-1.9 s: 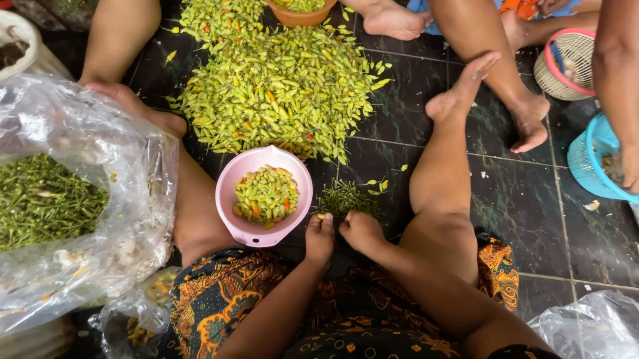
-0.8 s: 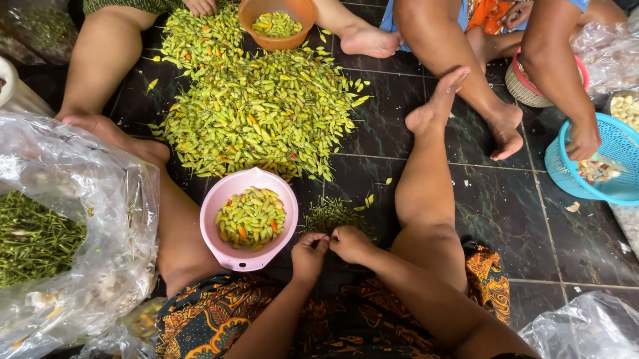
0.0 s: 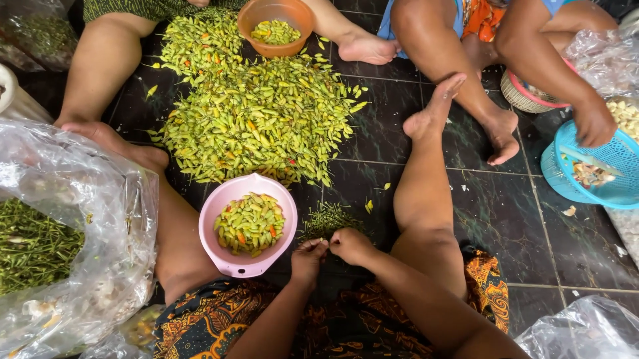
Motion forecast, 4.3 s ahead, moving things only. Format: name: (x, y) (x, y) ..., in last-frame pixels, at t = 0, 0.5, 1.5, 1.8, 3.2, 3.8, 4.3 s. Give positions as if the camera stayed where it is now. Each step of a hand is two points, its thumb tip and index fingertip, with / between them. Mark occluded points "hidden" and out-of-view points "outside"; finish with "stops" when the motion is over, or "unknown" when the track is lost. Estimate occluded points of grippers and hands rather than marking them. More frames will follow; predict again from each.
small green chili: (369, 205) (355, 218) (324, 245) hidden hidden hidden hidden
left hand: (326, 242)/(323, 241) (319, 245)/(321, 238) (318, 240)/(320, 233) (314, 241)/(314, 237) (266, 216)/(247, 198) (332, 246)/(330, 248) (282, 232)/(271, 210)
right hand: (332, 248)/(332, 248) (366, 204)/(381, 204) (328, 237)/(324, 234) (321, 250)/(319, 241) (378, 195)/(379, 187) (329, 237)/(329, 238) (314, 191)/(306, 181)

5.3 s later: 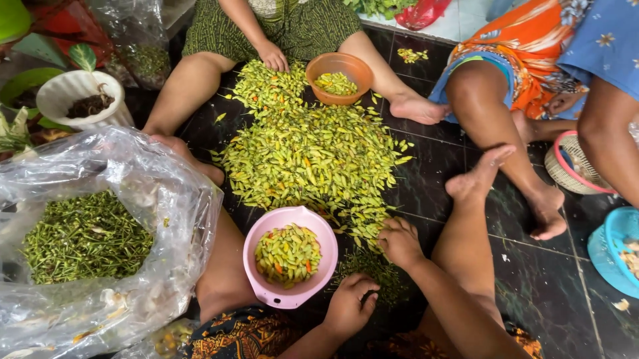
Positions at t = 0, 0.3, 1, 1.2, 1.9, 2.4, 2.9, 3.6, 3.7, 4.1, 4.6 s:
small green chili: hidden hidden hidden hidden (366, 293) (358, 300) (356, 302) (360, 308) (357, 314) (352, 318) hidden
left hand: (372, 299)/(377, 289) (370, 300)/(362, 282) (370, 313)/(376, 313) (363, 314)/(370, 308) (356, 284)/(357, 286) (363, 305)/(360, 297) (349, 299)/(352, 294) (357, 300)/(359, 296) (353, 307)/(356, 301) (351, 294)/(358, 301) (361, 303)/(358, 299)
right hand: (381, 242)/(381, 239) (461, 178)/(510, 151) (385, 266)/(380, 259) (380, 253)/(387, 250) (370, 305)/(368, 292) (371, 304)/(363, 299) (372, 304)/(367, 304) (377, 307)/(374, 299) (382, 283)/(386, 272) (388, 260)/(393, 260) (381, 263)/(380, 257)

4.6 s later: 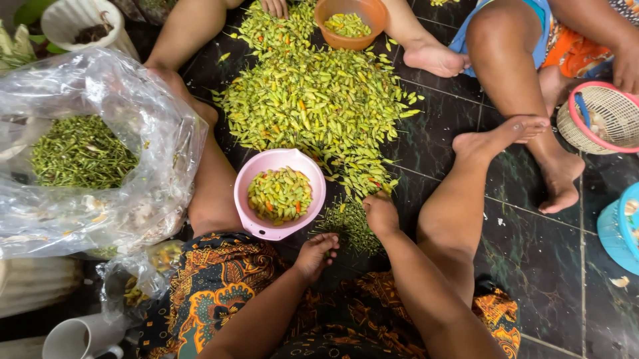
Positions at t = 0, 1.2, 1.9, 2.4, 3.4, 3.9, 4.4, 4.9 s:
left hand: (337, 238)/(337, 236) (322, 223)/(325, 237) (339, 228)/(336, 226) (344, 233)/(342, 232) (300, 192)/(305, 193) (365, 251)/(364, 245) (351, 255)/(352, 250) (338, 243)/(339, 240)
right hand: (364, 205)/(364, 201) (348, 207)/(353, 211) (345, 233)/(345, 239) (348, 241)/(351, 241) (381, 221)/(378, 214) (383, 225)/(380, 213) (382, 230)/(378, 227) (343, 246)/(342, 246)

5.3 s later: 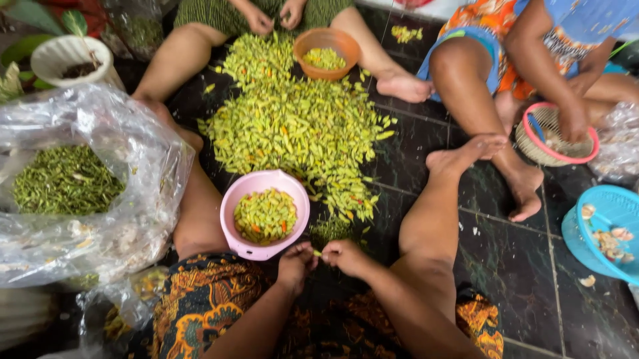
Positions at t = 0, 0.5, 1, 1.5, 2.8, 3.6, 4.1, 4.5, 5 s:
left hand: (309, 250)/(309, 245) (313, 246)/(316, 248) (311, 241)/(323, 253) (310, 238)/(317, 255) (304, 242)/(313, 259) (320, 245)/(320, 246) (312, 240)/(319, 255) (318, 227)/(312, 246) (279, 194)/(288, 205)
right hand: (325, 258)/(323, 259) (368, 231)/(364, 225) (322, 255)/(321, 251) (346, 246)/(340, 240) (334, 228)/(337, 231) (334, 250)/(329, 248) (321, 256)/(324, 261) (345, 230)/(337, 223) (343, 229)/(345, 223)

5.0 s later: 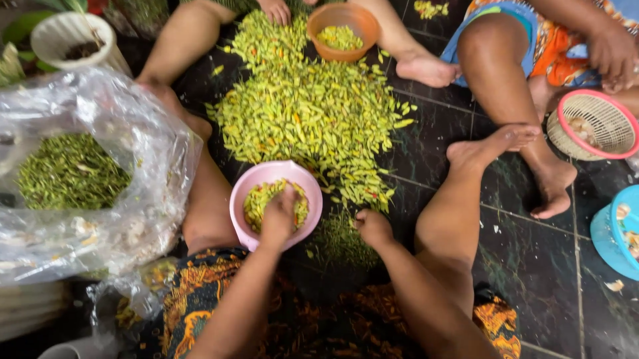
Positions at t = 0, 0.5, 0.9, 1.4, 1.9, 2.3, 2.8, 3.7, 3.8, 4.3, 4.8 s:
left hand: (290, 189)/(299, 201) (349, 246)/(341, 233) (345, 259)/(345, 258) (335, 257)/(336, 252) (324, 248)/(322, 251) (302, 243)/(303, 245) (318, 249)/(310, 246) (318, 233)/(314, 224) (335, 243)/(330, 234) (328, 235)/(329, 234) (337, 237)/(340, 229)
right hand: (354, 224)/(357, 218) (345, 232)/(346, 230) (348, 230)/(347, 231) (346, 216)/(348, 211) (335, 234)/(336, 234) (346, 231)/(347, 223) (332, 243)/(327, 234) (333, 240)/(332, 236) (337, 243)/(330, 228) (339, 238)/(339, 242) (364, 186)/(364, 181)

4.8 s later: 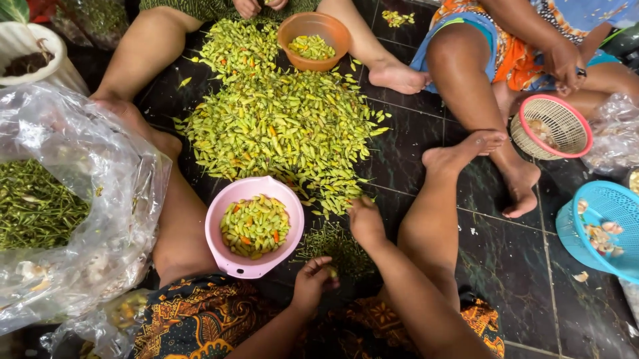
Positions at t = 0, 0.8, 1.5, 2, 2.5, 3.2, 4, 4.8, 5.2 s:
small green chili: hidden hidden hidden (359, 240) (315, 279) (316, 271) hidden hidden hidden
left hand: (329, 271)/(331, 260) (327, 258)/(328, 260) (307, 255)/(318, 268) (314, 255)/(323, 263) (302, 256)/(314, 271) (304, 252)/(314, 261) (304, 254)/(318, 276) (310, 254)/(319, 273) (302, 252)/(315, 274)
right hand: (353, 210)/(353, 203) (325, 272)/(326, 264) (325, 285)/(325, 290) (358, 231)/(362, 231) (312, 271)/(315, 271) (319, 264)/(319, 260) (352, 247)/(354, 238) (320, 267)/(319, 268) (313, 271)/(314, 274)

